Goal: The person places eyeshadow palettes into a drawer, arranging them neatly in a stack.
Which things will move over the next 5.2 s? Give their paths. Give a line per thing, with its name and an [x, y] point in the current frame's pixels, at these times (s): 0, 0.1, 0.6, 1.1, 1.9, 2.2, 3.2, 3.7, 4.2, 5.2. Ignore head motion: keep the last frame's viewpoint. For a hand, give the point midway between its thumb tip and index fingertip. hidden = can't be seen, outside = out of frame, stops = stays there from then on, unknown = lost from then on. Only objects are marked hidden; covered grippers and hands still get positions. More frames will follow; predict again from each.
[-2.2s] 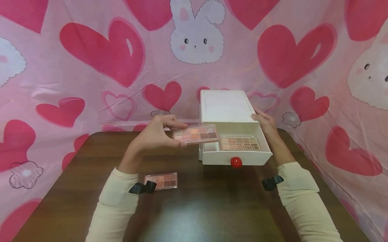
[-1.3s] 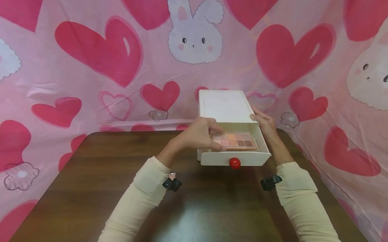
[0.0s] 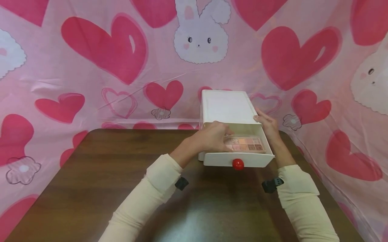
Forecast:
pink eyeshadow palette: [166, 181] [166, 181] [166, 181] [166, 181] [166, 181] [164, 181] [163, 181] [162, 181] [163, 170] [172, 142]
left hand: [236, 146] [234, 146] [218, 138] [196, 139] [162, 167] [157, 179] [154, 184] [153, 184] [154, 172] [161, 144]

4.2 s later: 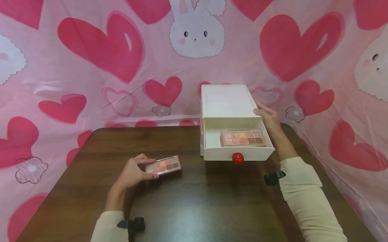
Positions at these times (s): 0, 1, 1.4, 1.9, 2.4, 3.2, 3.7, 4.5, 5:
pink eyeshadow palette: [162, 166] [169, 138] [178, 132] [198, 129] [218, 132] [240, 137] [243, 137] stops
left hand: [155, 169] [160, 141] [169, 134] [191, 132] [210, 132] [235, 137] [238, 139] [216, 133] [227, 169]

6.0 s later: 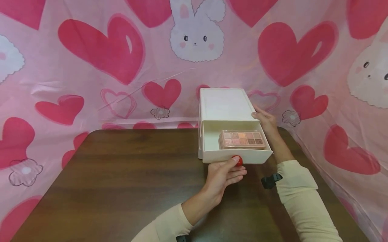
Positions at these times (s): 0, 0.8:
left hand: [242, 161] [241, 153]

